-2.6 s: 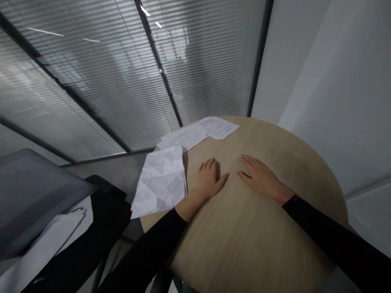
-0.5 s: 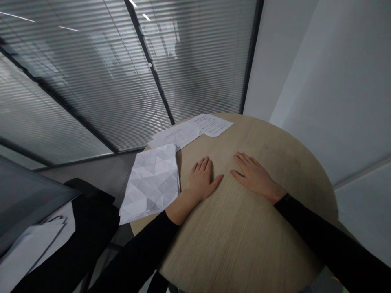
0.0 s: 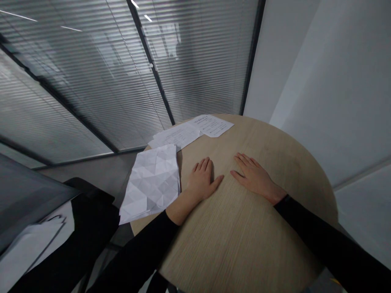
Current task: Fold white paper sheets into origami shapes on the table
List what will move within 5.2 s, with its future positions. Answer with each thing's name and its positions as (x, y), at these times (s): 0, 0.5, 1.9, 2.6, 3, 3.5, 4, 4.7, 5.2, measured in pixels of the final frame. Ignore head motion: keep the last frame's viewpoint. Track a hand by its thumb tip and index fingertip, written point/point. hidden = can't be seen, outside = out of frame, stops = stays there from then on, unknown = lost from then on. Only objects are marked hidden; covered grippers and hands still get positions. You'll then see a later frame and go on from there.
creased white paper sheet: (151, 181) (151, 181) (160, 181) (161, 179) (194, 165) (223, 178) stops
left hand: (223, 176)/(213, 160) (223, 176)/(213, 161) (145, 166)/(140, 166) (143, 156)/(141, 159) (179, 140)/(176, 145) (200, 155)/(198, 159) (205, 158)/(202, 159) (202, 159)/(198, 148) (215, 179)/(213, 169)
right hand: (232, 172)/(232, 157) (232, 172)/(232, 157) (231, 169)/(229, 159) (231, 169)/(229, 160) (231, 159)/(226, 156) (232, 162)/(231, 154) (233, 158)/(232, 150) (231, 159)/(234, 145) (234, 159)/(231, 157)

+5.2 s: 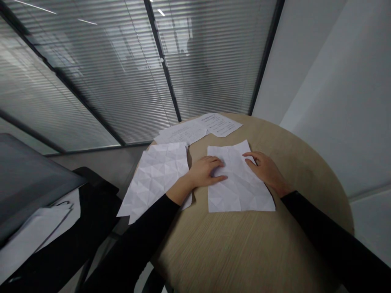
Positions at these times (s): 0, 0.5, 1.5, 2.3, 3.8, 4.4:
creased white paper sheet: (237, 177) (235, 173) (232, 170) (232, 172) (233, 155) (231, 157)
left hand: (226, 179)/(224, 168) (223, 173)/(223, 165) (214, 163)/(213, 156) (208, 160)/(214, 156) (216, 159)/(207, 167) (215, 165)/(217, 158)
right hand: (246, 160)/(242, 157) (252, 162)/(243, 157) (257, 163)/(246, 156) (254, 166)/(246, 159) (252, 165)/(254, 169) (245, 166)/(242, 154)

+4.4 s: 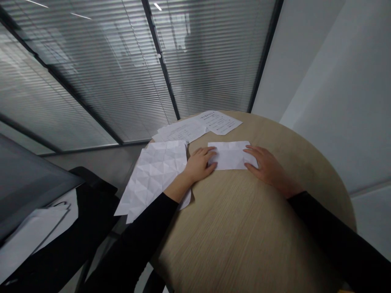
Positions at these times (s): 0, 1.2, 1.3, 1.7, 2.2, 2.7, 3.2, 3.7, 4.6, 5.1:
creased white paper sheet: (232, 155) (231, 162) (230, 162) (231, 163) (231, 162) (228, 157) (230, 161) (228, 156) (233, 160) (234, 166)
left hand: (215, 163)/(217, 156) (219, 167)/(220, 159) (217, 166)/(221, 160) (222, 171)/(221, 161) (223, 173)/(223, 166) (216, 162)/(218, 161) (222, 176)/(221, 166) (220, 168)/(220, 169) (218, 160)/(211, 149) (225, 190)/(228, 168)
right hand: (246, 164)/(242, 152) (240, 170)/(235, 157) (240, 169)/(236, 157) (240, 168)/(237, 158) (241, 167)/(237, 159) (238, 177)/(235, 158) (250, 170)/(237, 165) (243, 169)/(236, 165) (245, 159)/(249, 147) (242, 168)/(238, 163)

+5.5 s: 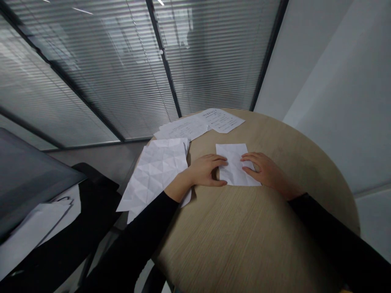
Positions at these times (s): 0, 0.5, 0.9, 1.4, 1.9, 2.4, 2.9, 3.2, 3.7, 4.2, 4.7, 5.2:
creased white paper sheet: (235, 164) (236, 163) (235, 157) (235, 160) (232, 162) (232, 163) (233, 163) (233, 163) (233, 162) (232, 161) (231, 160) (229, 159)
left hand: (226, 186)/(230, 167) (221, 169)/(226, 168) (223, 164)/(217, 169) (223, 163)/(214, 166) (226, 168)/(227, 161) (223, 169)/(227, 161) (223, 169)/(226, 159) (224, 170)/(226, 159) (223, 170)/(226, 159) (225, 170)/(221, 150) (219, 159)/(216, 157) (231, 181)/(230, 173)
right hand: (243, 167)/(240, 162) (247, 165)/(240, 163) (245, 168)/(242, 165) (242, 165)/(245, 146) (243, 168)/(231, 159) (241, 171)/(234, 156) (245, 169)/(238, 153) (242, 170)/(239, 152) (245, 168)/(239, 152) (247, 165)/(238, 154) (245, 163)/(240, 150) (251, 155)/(249, 150)

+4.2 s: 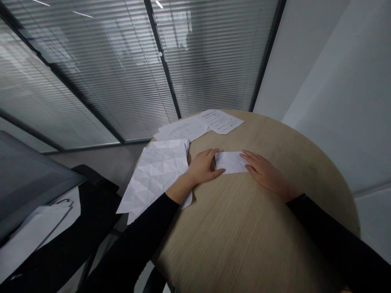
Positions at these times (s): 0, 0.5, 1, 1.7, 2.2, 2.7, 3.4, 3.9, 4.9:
creased white paper sheet: (232, 162) (231, 160) (229, 160) (231, 160) (231, 163) (232, 164) (234, 164) (235, 173) (233, 169)
left hand: (225, 171)/(221, 151) (218, 160)/(216, 158) (231, 182)/(230, 173) (218, 162)/(212, 151) (215, 159)/(208, 152) (212, 159)/(212, 154) (226, 170)/(221, 164) (219, 168)/(229, 168) (230, 177)/(230, 166)
right hand: (246, 166)/(238, 154) (244, 163)/(240, 150) (251, 155)/(249, 151) (244, 165)/(244, 152) (245, 166)/(242, 154) (242, 168)/(242, 155) (242, 166)/(248, 169) (245, 164)/(243, 155) (243, 165)/(243, 150)

